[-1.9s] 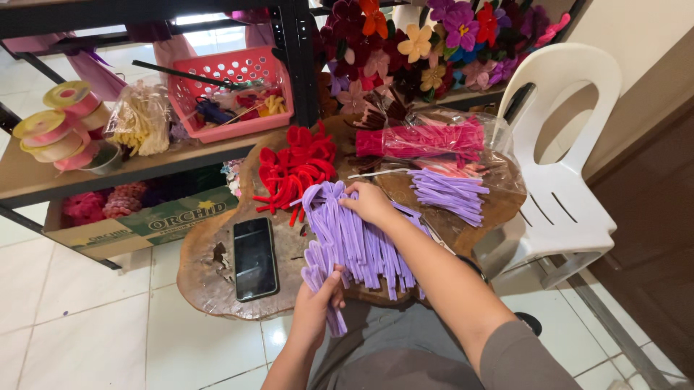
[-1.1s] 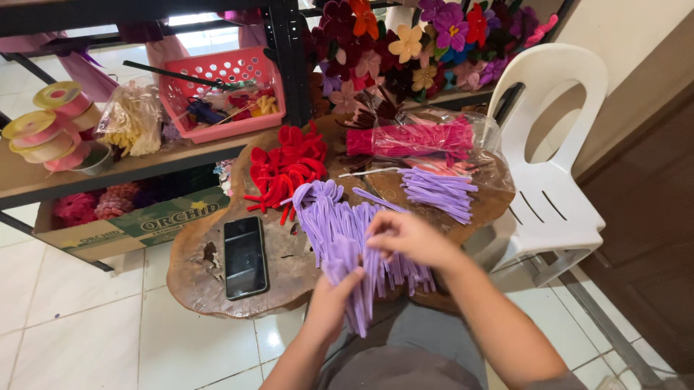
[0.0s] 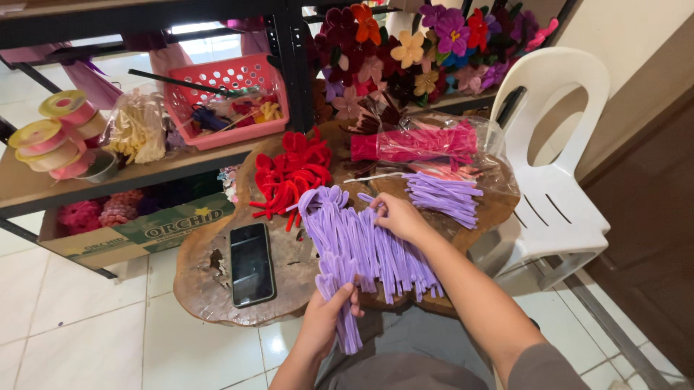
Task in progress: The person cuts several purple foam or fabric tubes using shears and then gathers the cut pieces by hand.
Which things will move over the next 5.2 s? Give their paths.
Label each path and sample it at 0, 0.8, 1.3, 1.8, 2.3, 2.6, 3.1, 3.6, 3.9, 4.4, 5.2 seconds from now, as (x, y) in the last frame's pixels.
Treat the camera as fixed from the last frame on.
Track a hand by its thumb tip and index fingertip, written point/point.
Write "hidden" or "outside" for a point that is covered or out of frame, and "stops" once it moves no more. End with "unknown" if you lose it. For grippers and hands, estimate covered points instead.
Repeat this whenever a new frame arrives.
bundle of purple pipe cleaners: (342, 300) (339, 282) (346, 283) (338, 293) (340, 294) (335, 293) (338, 294) (339, 295) (340, 296) (332, 299) (342, 298)
left hand: (351, 284)/(354, 295) (349, 264)/(359, 261) (356, 268)/(360, 258) (347, 273)/(352, 266) (348, 276)/(354, 268) (345, 275)/(350, 267) (347, 276)/(353, 268) (349, 278)/(353, 272) (362, 283)/(359, 270) (347, 281)/(340, 284) (356, 280)/(358, 287)
right hand: (377, 222)/(374, 210) (383, 220)/(384, 220) (372, 225)/(372, 222) (380, 232)/(384, 219) (388, 227)/(382, 216) (382, 242)/(382, 222) (381, 237)/(375, 222) (370, 251)/(369, 240) (375, 257)/(375, 252) (375, 212)/(378, 210) (375, 223)/(372, 212)

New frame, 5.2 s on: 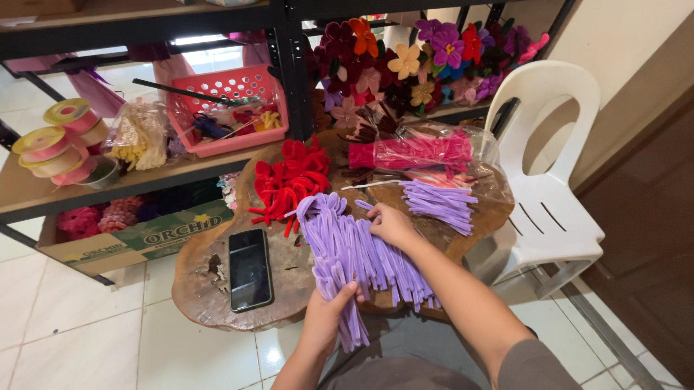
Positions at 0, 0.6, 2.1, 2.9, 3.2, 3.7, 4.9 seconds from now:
bundle of purple pipe cleaners: (340, 300) (346, 300) (416, 320) (422, 333) (419, 326) (382, 208) (363, 189)
left hand: (355, 283)/(356, 289) (361, 282)/(362, 283) (435, 340)/(430, 301) (438, 346)/(439, 318) (436, 339)/(431, 327) (372, 201)/(376, 198) (347, 235)/(323, 210)
right hand: (374, 228)/(370, 218) (371, 231)/(371, 223) (409, 293)/(403, 288) (407, 306)/(397, 298) (407, 306)/(412, 302) (396, 224)/(385, 192) (333, 191)/(322, 177)

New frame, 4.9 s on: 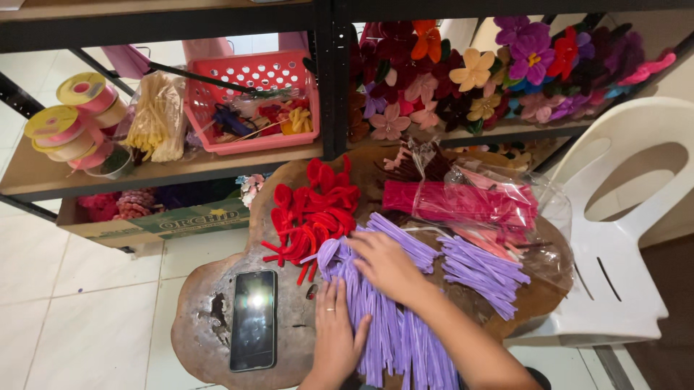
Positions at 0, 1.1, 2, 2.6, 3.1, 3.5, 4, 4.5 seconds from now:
bundle of purple pipe cleaners: hidden hidden hidden hidden hidden hidden (480, 387) outside
left hand: (367, 314)/(343, 281) (371, 316)/(353, 285) (350, 315)/(339, 292) outside/(425, 370) outside/(425, 366) outside/(424, 356) outside/(431, 371) outside
right hand: (357, 261)/(346, 241) (337, 271)/(327, 261) (491, 341)/(483, 331) (428, 370)/(430, 359) (434, 370)/(442, 352) (442, 353)/(447, 330) (475, 381)/(459, 366) outside

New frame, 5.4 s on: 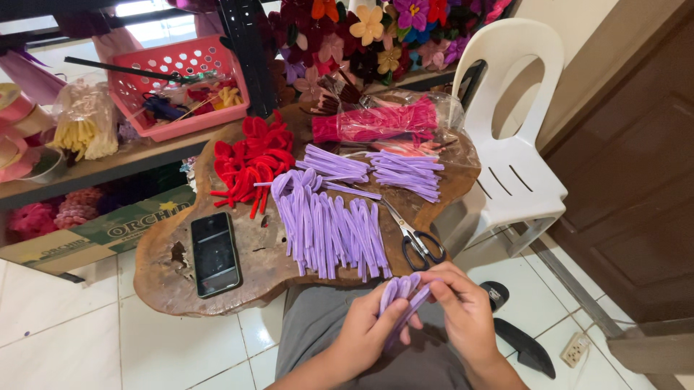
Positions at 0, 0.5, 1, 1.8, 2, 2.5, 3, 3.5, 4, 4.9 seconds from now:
bundle of purple pipe cleaners: (401, 303) (407, 302) (418, 315) (424, 322) (416, 311) (330, 281) (336, 277) (333, 273) (332, 278) (330, 280)
left hand: (405, 301)/(420, 287) (409, 303)/(412, 315) (413, 319)/(419, 305) (418, 331)/(413, 321) (407, 317)/(398, 321) (329, 267)/(331, 286) (335, 258)/(351, 260) (333, 257)/(340, 252) (338, 262)/(339, 263) (340, 266)/(339, 262)
right hand: (435, 283)/(420, 278) (431, 289)/(426, 285) (444, 310)/(432, 301) (427, 315)/(417, 314) (423, 299)/(413, 299) (379, 248)/(382, 242) (401, 236)/(398, 229) (374, 274)/(366, 260) (360, 215)/(369, 197) (355, 216)/(356, 207)

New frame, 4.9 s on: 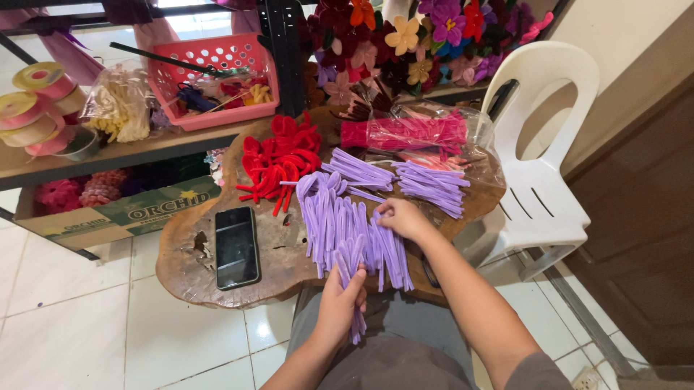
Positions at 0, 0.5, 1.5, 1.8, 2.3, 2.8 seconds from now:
bundle of purple pipe cleaners: (351, 284) (349, 283) (323, 274) (338, 279) (366, 271) (363, 274)
left hand: (363, 271)/(362, 267) (361, 271)/(360, 268) (333, 255)/(338, 253) (350, 262)/(357, 260) (375, 261)/(384, 268) (373, 263)/(378, 262)
right hand: (378, 223)/(379, 214) (378, 220)/(380, 216) (374, 222)/(384, 220) (386, 212)/(386, 218) (391, 208)/(398, 216) (410, 219)/(412, 224)

